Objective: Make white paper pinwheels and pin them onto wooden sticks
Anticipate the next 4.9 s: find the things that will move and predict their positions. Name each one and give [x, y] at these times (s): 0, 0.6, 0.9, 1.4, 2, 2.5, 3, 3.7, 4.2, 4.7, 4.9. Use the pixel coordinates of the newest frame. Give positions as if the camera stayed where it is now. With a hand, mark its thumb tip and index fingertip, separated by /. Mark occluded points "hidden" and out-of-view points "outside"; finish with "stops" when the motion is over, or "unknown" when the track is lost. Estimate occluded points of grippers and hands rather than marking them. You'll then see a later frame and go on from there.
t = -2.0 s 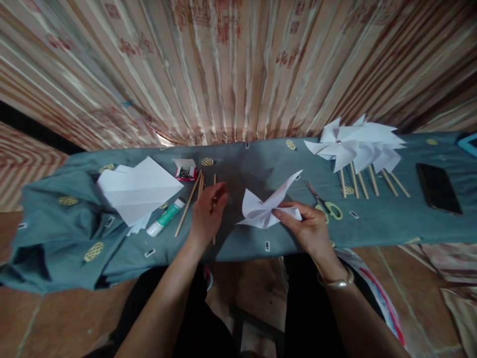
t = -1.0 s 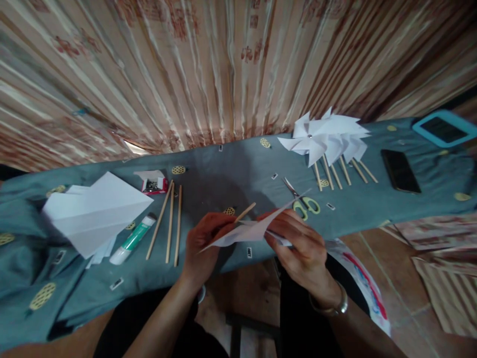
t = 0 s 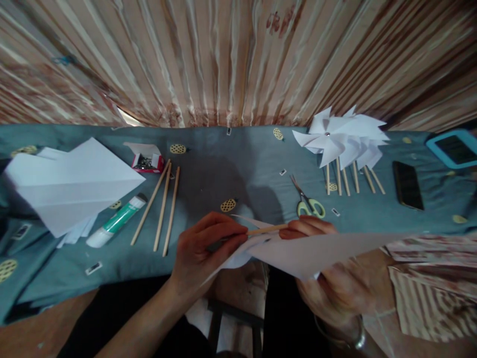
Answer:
white paper pinwheel: [274, 249] [276, 257] [276, 257] [277, 257] [272, 255] [265, 221] [273, 213] [265, 220] [249, 227] stops
wooden stick: [250, 233] [252, 235] [252, 236] [252, 237] [250, 237] [220, 240] [232, 261] [252, 297] [247, 288] [249, 284] [251, 283]
left hand: [245, 234]/[247, 233] [245, 237]/[250, 234] [245, 239]/[251, 237] [245, 237]/[250, 237] [243, 239]/[248, 237] [238, 231]/[247, 229] [248, 229]/[254, 227] [270, 281]/[259, 291] [259, 278]/[260, 273] [260, 275]/[259, 280] [262, 275]/[259, 282]
right hand: [296, 255]/[283, 242] [294, 260]/[283, 242] [295, 262]/[284, 242] [294, 262]/[279, 243] [294, 259]/[283, 243] [271, 224]/[274, 221] [279, 218]/[280, 213] [268, 222]/[270, 214] [255, 225]/[259, 225] [254, 226]/[255, 222] [256, 226]/[256, 222]

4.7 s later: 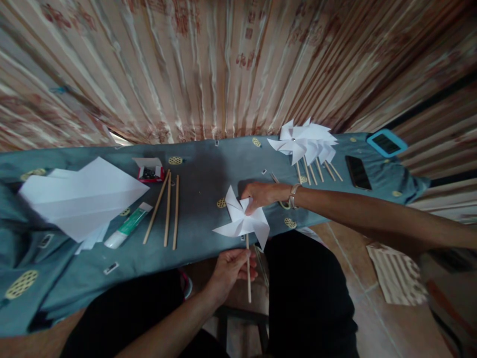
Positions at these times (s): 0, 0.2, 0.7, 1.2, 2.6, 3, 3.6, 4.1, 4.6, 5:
white paper pinwheel: [244, 216] [245, 216] [246, 216] [245, 216] [245, 216] [244, 217] [246, 207] [238, 174] [241, 170] [249, 176]
wooden stick: [248, 261] [250, 259] [252, 260] [252, 258] [251, 259] [251, 263] [249, 256] [243, 220] [244, 214] [247, 219]
left hand: [256, 250]/[256, 259] [257, 249]/[256, 260] [259, 250]/[257, 261] [257, 249]/[258, 260] [257, 250]/[257, 260] [258, 249]/[257, 261] [256, 246]/[256, 255] [250, 211]/[249, 221] [251, 205]/[249, 214] [255, 212]/[253, 220]
right hand: [247, 216]/[247, 214] [248, 216]/[248, 213] [248, 219]/[250, 212] [247, 216]/[249, 213] [248, 215]/[250, 213] [248, 216]/[250, 213] [245, 205]/[252, 205] [291, 169]/[292, 161] [251, 194]/[247, 190] [245, 200]/[248, 196]

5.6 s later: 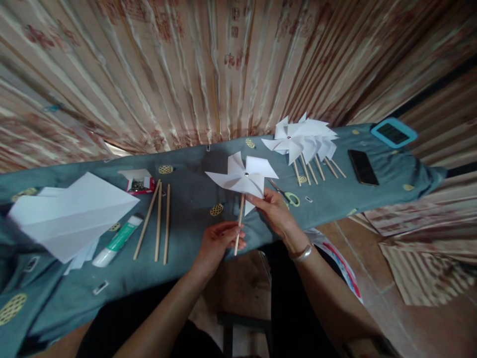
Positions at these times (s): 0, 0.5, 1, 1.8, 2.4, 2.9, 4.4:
white paper pinwheel: [246, 175] [242, 171] [241, 169] [245, 169] [239, 166] [238, 166] [243, 169]
wooden stick: [241, 217] [237, 213] stops
left hand: [247, 226]/[244, 227] [243, 223]/[240, 222] [243, 222]/[240, 221] [241, 223]/[239, 223] [238, 219]/[236, 218] [238, 219]/[236, 218] [238, 221]/[236, 221]
right hand: [245, 197]/[246, 193] [251, 192]/[253, 193] [248, 196]/[249, 200] [271, 179]/[274, 172] [254, 189]/[257, 185] [242, 195]/[245, 202] [267, 181]/[269, 174]

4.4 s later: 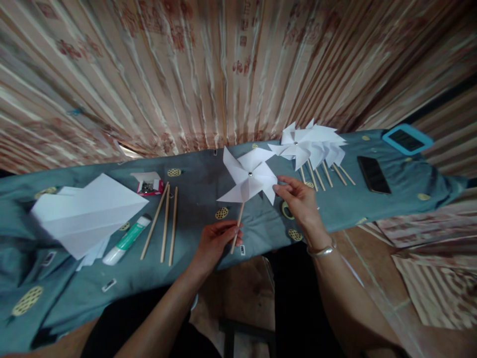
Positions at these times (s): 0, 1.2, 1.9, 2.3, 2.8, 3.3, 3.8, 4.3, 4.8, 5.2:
white paper pinwheel: [250, 174] [249, 173] [249, 175] [248, 174] [245, 172] [243, 171] [243, 172] [243, 167] [263, 152] [291, 134]
wooden stick: [240, 216] [240, 215] [239, 218] [239, 217] [238, 215] [236, 214] [236, 219] [239, 213] [258, 197] [299, 180]
left hand: [243, 226]/[241, 226] [244, 226]/[241, 225] [243, 227]/[242, 227] [243, 227]/[241, 226] [241, 225]/[240, 224] [240, 224]/[239, 224] [241, 225]/[239, 224] [245, 220]/[243, 220] [255, 224]/[251, 215] [255, 228]/[252, 218]
right hand: [273, 187]/[275, 179] [252, 201]/[254, 200] [281, 183]/[287, 172] [275, 185]/[280, 176] [268, 190]/[272, 181] [260, 196]/[264, 187] [247, 203]/[251, 196] [239, 209]/[242, 204] [252, 196]/[254, 192] [290, 171]/[292, 169]

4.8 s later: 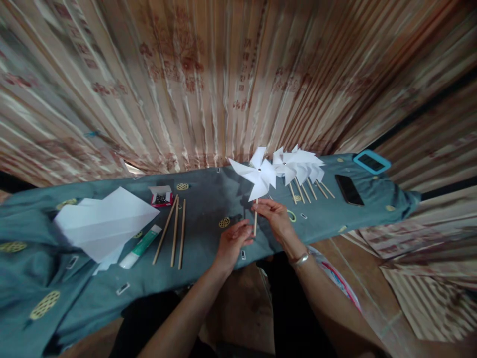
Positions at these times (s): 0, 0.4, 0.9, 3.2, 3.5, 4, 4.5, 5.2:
white paper pinwheel: [259, 170] [280, 157] [278, 165] stops
wooden stick: [256, 208] [289, 194] stops
square white paper sheet: [111, 224] [111, 224] [111, 224] [111, 224] [111, 224] [107, 236] [198, 184] [235, 234]
right hand: [252, 205]/[254, 203] [282, 186]/[283, 185] [283, 187]/[283, 185] [113, 254]/[119, 255] [114, 245]/[123, 247] [103, 242]/[110, 244] [214, 175]/[219, 174] [251, 243]/[246, 243]

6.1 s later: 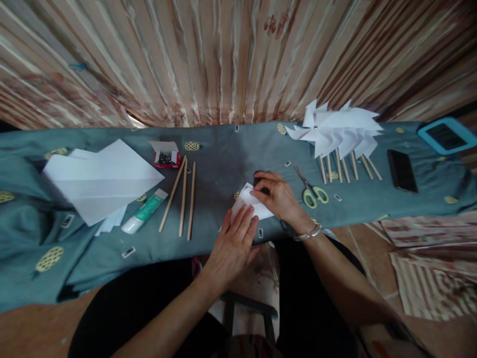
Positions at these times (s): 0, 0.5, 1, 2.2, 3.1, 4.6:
square white paper sheet: [249, 206] [248, 206] [249, 205] [255, 205] [255, 208] [264, 202]
right hand: [252, 191]/[252, 193] [252, 190]/[254, 192] [252, 188]/[255, 191] [284, 209]/[293, 186] [292, 209]/[297, 188] [277, 208]/[276, 202]

